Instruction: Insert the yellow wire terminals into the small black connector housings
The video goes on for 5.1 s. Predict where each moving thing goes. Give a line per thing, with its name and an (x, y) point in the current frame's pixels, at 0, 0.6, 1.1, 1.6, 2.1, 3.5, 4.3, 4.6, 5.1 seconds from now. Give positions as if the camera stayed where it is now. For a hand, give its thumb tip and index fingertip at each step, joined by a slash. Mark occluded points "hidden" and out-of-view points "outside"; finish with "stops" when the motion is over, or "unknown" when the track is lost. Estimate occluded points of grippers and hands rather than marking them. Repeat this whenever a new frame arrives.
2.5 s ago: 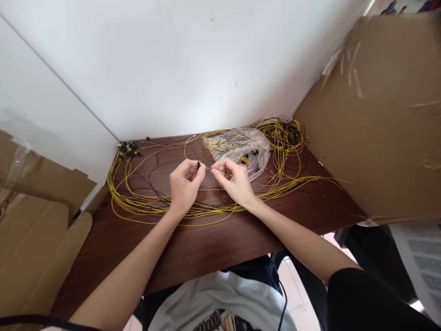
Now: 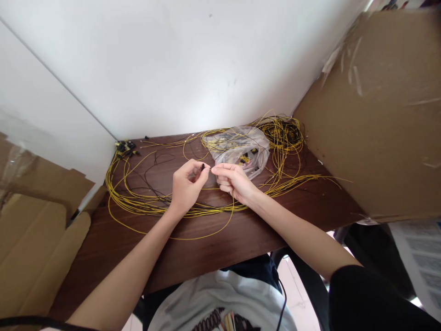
small black connector housing: (203, 166) (203, 167) (204, 168) (206, 173) (206, 178) (201, 169) (203, 170) (204, 167) (209, 170)
single yellow wire: (176, 239) (177, 238) (177, 237) (177, 237) (176, 237) (177, 232) (180, 233) (180, 229) (182, 225)
left hand: (209, 170)/(209, 172) (208, 170)/(210, 170) (209, 171)/(209, 172) (209, 175)/(210, 177) (208, 180)/(209, 183) (205, 173)/(203, 170) (210, 174)/(208, 169) (207, 170)/(204, 161) (210, 173)/(211, 169)

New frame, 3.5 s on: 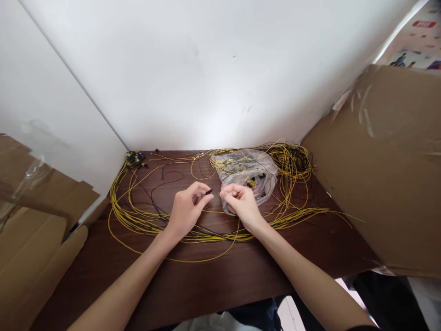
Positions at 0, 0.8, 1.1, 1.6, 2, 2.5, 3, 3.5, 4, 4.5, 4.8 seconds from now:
small black connector housing: (209, 191) (212, 194) (213, 190) (218, 194) (218, 195) (218, 196) (217, 196) stops
single yellow wire: (178, 261) (181, 264) (182, 258) (184, 252) (183, 253) (185, 254) (185, 259) stops
left hand: (213, 196)/(211, 193) (218, 199)/(217, 194) (216, 195)/(213, 183) (219, 197)/(220, 193) (219, 197)/(220, 192) (220, 203)/(221, 194) (219, 201)/(222, 195) (215, 199)/(219, 194) (214, 198)/(218, 193) (216, 201)/(222, 196) (215, 198)/(219, 193)

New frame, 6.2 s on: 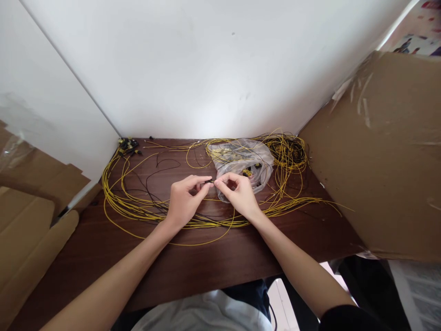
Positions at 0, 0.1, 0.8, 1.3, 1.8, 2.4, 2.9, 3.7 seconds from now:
left hand: (210, 185)/(212, 179) (210, 185)/(212, 180) (210, 185)/(213, 179) (211, 186)/(213, 180) (211, 186)/(213, 180) (211, 181)/(211, 175) (207, 177)/(204, 174) (208, 182)/(208, 185)

